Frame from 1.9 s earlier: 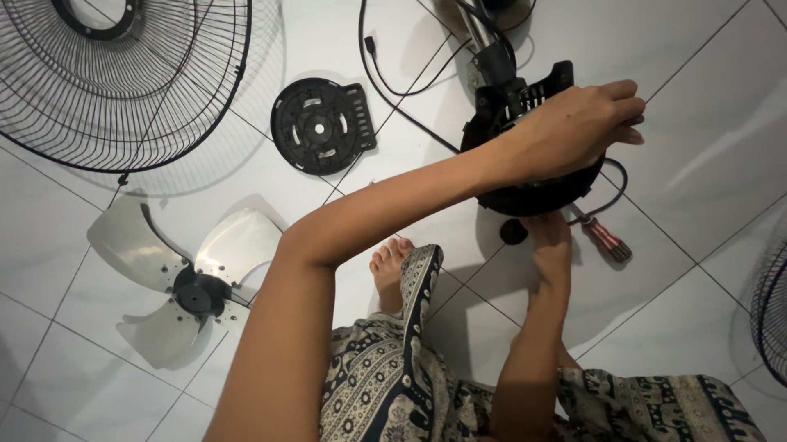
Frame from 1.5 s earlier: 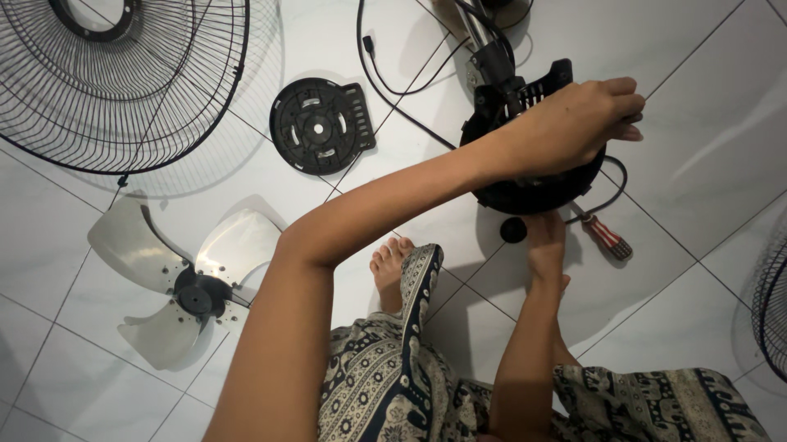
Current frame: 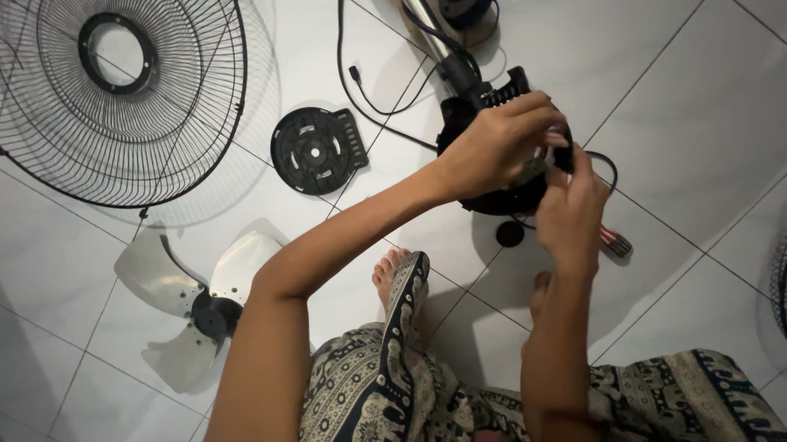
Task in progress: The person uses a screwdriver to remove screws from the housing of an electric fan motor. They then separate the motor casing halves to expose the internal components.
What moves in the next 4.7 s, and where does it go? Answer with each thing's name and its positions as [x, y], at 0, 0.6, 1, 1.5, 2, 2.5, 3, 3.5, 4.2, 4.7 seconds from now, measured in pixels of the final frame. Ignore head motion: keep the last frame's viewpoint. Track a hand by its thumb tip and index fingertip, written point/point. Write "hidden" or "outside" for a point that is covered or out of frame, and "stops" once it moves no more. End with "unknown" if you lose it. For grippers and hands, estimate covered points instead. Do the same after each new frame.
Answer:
silver fan motor with shaft on chrome pole: [526, 160] [522, 158] [531, 163] [517, 156] [517, 156] [512, 153] [503, 154] [507, 153] [496, 184] [496, 178]
black plastic motor housing: [507, 166] [535, 151] [535, 156] [527, 152] [527, 152] [527, 152] [521, 148] [529, 147] [529, 172] [522, 176]
left hand: [547, 141]/[556, 129] [513, 156]/[536, 147] [540, 152]/[558, 144] [481, 125]/[478, 93] [471, 137]/[459, 101] [469, 134]/[452, 100] [460, 133]/[454, 104] [460, 134]/[452, 110] [452, 163]/[455, 139] [454, 158]/[458, 132]
right hand: [557, 170]/[559, 145] [570, 164]/[565, 191] [571, 168]/[562, 189] [573, 161]/[602, 133] [565, 154]/[549, 130] [496, 95]/[489, 125] [478, 112]/[473, 131] [479, 122]/[479, 134] [488, 144]/[482, 144] [483, 109]/[479, 152]

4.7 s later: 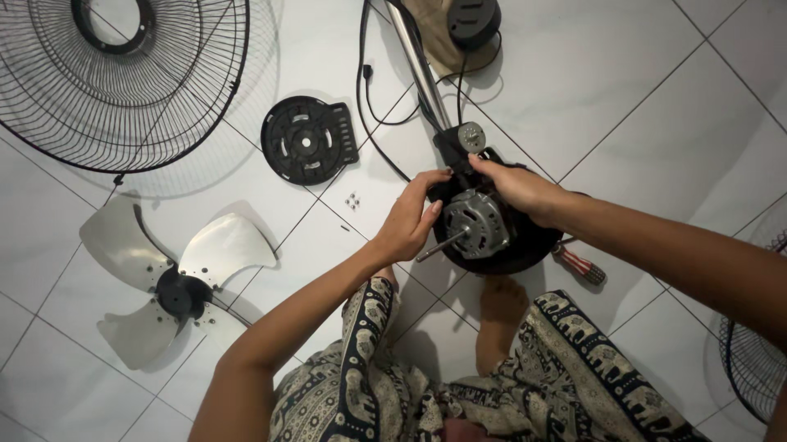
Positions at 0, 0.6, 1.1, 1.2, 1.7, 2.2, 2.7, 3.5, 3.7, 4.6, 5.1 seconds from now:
silver fan motor with shaft on chrome pole: [475, 225] [474, 220] [476, 221] [474, 222] [484, 214] [501, 204] [503, 204] [519, 198] [522, 199] [523, 210] [578, 247]
black plastic motor housing: [499, 222] [498, 219] [500, 214] [498, 214] [517, 197] [502, 196] [503, 201] [498, 228] [500, 230] [494, 244] [542, 268]
left hand: [438, 202]/[446, 176] [447, 250]/[453, 243] [454, 250]/[463, 231] [454, 253]/[461, 227] [457, 246]/[460, 216] [442, 222]/[432, 189] [444, 222]/[443, 193] [455, 201]/[457, 178] [451, 182]/[449, 155] [426, 172]/[432, 190] [470, 215]/[491, 211]
right hand: [474, 157]/[463, 192] [474, 165]/[482, 192] [476, 191]/[490, 184] [478, 218]/[479, 187] [477, 234]/[466, 220] [542, 188]/[539, 188] [550, 189]/[552, 188] [589, 170]/[586, 175] [592, 164]/[588, 174] [590, 173]/[585, 183] [670, 237]/[656, 251]

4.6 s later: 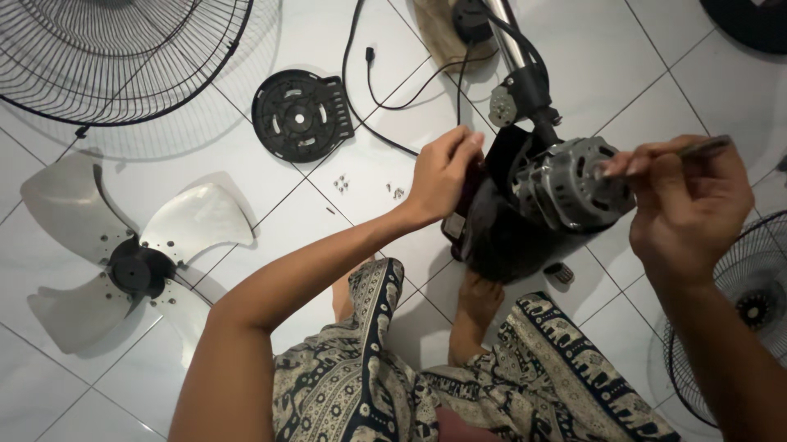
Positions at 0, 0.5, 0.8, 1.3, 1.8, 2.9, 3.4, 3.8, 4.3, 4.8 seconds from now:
silver fan motor with shaft on chrome pole: [577, 185] [612, 228] [603, 239] [586, 226] [585, 217] [583, 215] [585, 215] [583, 210] [584, 207] [591, 213]
black plastic motor housing: [516, 223] [547, 252] [539, 252] [530, 241] [524, 240] [525, 235] [518, 235] [517, 231] [520, 227] [534, 232]
left hand: [477, 137]/[474, 159] [499, 192]/[514, 191] [522, 195]/[523, 210] [520, 212]/[533, 183] [520, 214]/[527, 208] [514, 214]/[525, 190] [524, 195]/[523, 204] [526, 185]/[525, 198] [548, 192]/[528, 193] [538, 218]/[527, 196]
right hand: [659, 152]/[655, 161] [711, 222]/[698, 234] [689, 255]/[674, 252] [659, 229]/[652, 235] [670, 207]/[663, 219] [647, 216]/[643, 223] [657, 209]/[652, 211] [642, 203]/[648, 206] [642, 197]/[658, 204] [641, 199]/[662, 181]

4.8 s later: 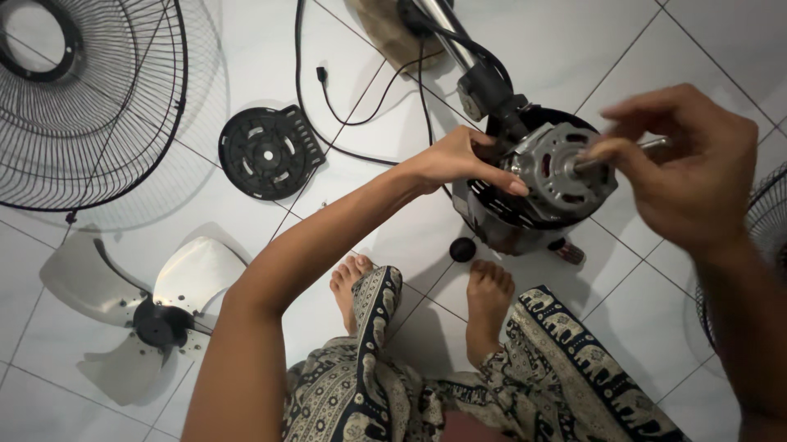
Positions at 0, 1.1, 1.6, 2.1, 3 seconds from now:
silver fan motor with shaft on chrome pole: [561, 171] [545, 173] [544, 175] [536, 169] [537, 170]
black plastic motor housing: [516, 204] [509, 210] [508, 211] [500, 208] [488, 209]
left hand: [511, 190]/[505, 167] [499, 190]/[498, 176] [499, 192]/[498, 179] [494, 184]/[488, 177] [494, 179]/[481, 175]
right hand: [596, 145]/[615, 118] [632, 176]/[623, 155] [642, 145]/[675, 111] [723, 97]/[699, 112] [576, 161]/[560, 148]

